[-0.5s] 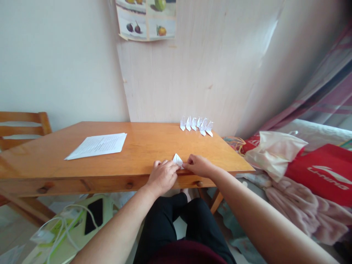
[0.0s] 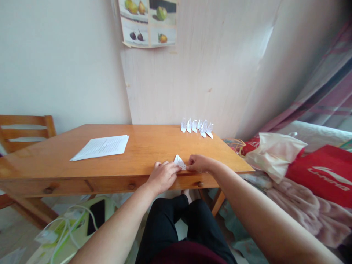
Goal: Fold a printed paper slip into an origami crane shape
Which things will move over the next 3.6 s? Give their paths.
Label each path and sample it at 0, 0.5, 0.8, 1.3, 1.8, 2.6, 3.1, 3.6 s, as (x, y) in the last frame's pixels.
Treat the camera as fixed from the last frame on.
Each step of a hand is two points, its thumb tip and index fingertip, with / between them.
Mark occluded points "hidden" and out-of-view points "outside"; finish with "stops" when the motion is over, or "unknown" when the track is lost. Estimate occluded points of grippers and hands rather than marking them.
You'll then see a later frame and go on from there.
left hand: (175, 174)/(182, 171) (173, 173)/(179, 157) (174, 173)/(178, 156) (176, 172)/(174, 153) (173, 171)/(176, 160) (174, 168)/(178, 165) stops
right hand: (188, 170)/(190, 168) (190, 171)/(184, 169) (185, 177)/(182, 176) (182, 180)/(179, 175) (181, 179)/(176, 176) (177, 181)/(174, 176) (184, 168)/(179, 168) unknown

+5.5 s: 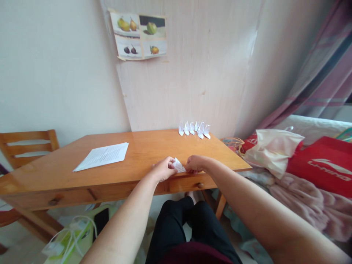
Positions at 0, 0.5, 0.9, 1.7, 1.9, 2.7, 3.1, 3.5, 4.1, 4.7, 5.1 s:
folded white printed paper slip: (178, 166) (176, 168) (177, 167) (180, 165) (179, 164) (174, 165) (174, 166) (174, 166) (169, 164) stops
left hand: (177, 172)/(176, 165) (169, 170)/(171, 165) (175, 173)/(175, 168) (172, 174)/(174, 175) (166, 167)/(166, 163) (171, 172)/(169, 161) (171, 173)/(170, 161) (170, 178)/(171, 163) (167, 171)/(164, 166) (167, 170)/(166, 171) (165, 168)/(169, 169)
right hand: (189, 173)/(190, 174) (189, 173)/(190, 173) (189, 172)/(189, 171) (182, 161)/(185, 168) (181, 161)/(185, 166) (180, 159)/(182, 166) (180, 160)/(183, 166) (180, 160)/(183, 166) (175, 164)/(178, 173) (172, 173)/(173, 180) (174, 174)/(178, 179)

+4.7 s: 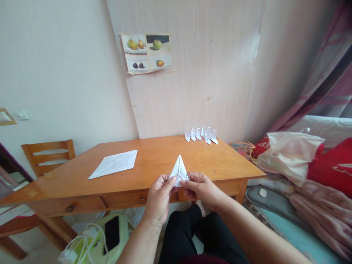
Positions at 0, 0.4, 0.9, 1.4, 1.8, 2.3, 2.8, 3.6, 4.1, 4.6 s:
folded white printed paper slip: (179, 172) (180, 172) (178, 171) (178, 172) (178, 174) (181, 173) (182, 174) (183, 181) (181, 181) (177, 172)
left hand: (177, 178)/(175, 178) (174, 176)/(178, 177) (176, 178)/(175, 184) (176, 178)/(178, 182) (176, 179)/(175, 187) (171, 178)/(175, 178) (178, 185)/(182, 180) (178, 180)/(180, 179) (176, 176)/(177, 182) (173, 168)/(174, 172)
right hand: (181, 181)/(183, 188) (183, 182)/(188, 187) (181, 180)/(185, 188) (182, 181)/(188, 189) (181, 181)/(184, 186) (185, 176)/(189, 182) (187, 172)/(188, 183) (182, 179)/(186, 184) (180, 187)/(181, 193) (181, 178)/(185, 189)

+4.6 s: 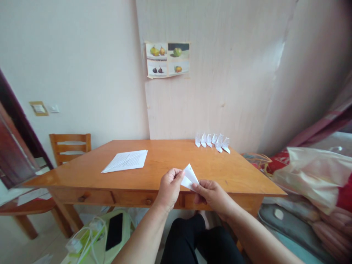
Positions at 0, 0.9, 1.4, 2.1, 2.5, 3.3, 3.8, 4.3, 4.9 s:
folded white printed paper slip: (189, 177) (194, 157) (190, 158) (195, 162) (196, 164) (196, 161) (195, 159) stops
left hand: (185, 172)/(185, 177) (192, 152)/(190, 156) (189, 152)/(187, 156) (195, 155)/(191, 159) (195, 156)/(192, 160) (192, 151)/(192, 157) (190, 151)/(190, 155) (190, 151)/(191, 153) (190, 152)/(190, 152)
right hand: (192, 184)/(195, 196) (197, 165)/(200, 173) (201, 150)/(204, 157) (196, 153)/(199, 159) (195, 154)/(198, 160) (198, 153)/(200, 157) (201, 148)/(201, 156) (199, 149)/(199, 156) (199, 152)/(197, 153)

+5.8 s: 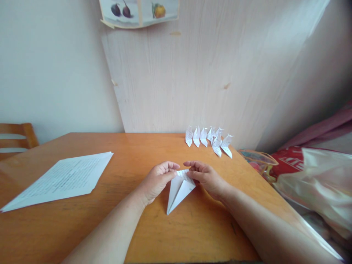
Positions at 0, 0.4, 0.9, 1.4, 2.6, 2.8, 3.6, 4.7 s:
folded white printed paper slip: (180, 188) (180, 183) (184, 174) (186, 179) (182, 185) (183, 184) (182, 178) (183, 189)
left hand: (179, 173)/(180, 169) (178, 174)/(178, 167) (177, 182)/(179, 178) (172, 182)/(176, 183) (169, 187)/(178, 179) (170, 186)/(177, 186) (176, 186)/(178, 184) (169, 190)/(183, 176)
right hand: (188, 173)/(185, 166) (190, 171)/(188, 164) (192, 167)/(194, 169) (196, 173)/(190, 167) (192, 175)/(187, 170) (194, 174)/(187, 168) (195, 180)/(193, 184) (194, 173)/(186, 167)

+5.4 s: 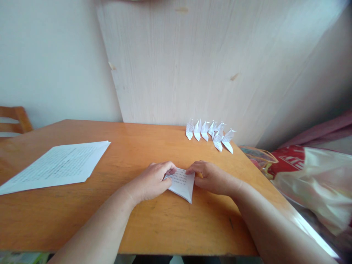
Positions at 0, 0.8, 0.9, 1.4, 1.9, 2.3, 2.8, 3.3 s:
left hand: (169, 180)/(176, 175) (168, 189)/(174, 177) (168, 190)/(174, 178) (174, 195)/(175, 176) (172, 191)/(175, 176) (171, 184)/(175, 175) (169, 173)/(170, 175) (168, 175)/(171, 173)
right hand: (195, 178)/(186, 178) (196, 179)/(189, 178) (197, 179)/(189, 178) (196, 177)/(190, 178) (197, 177)/(190, 178) (195, 172)/(193, 173) (191, 178)/(190, 172) (187, 173)/(190, 175)

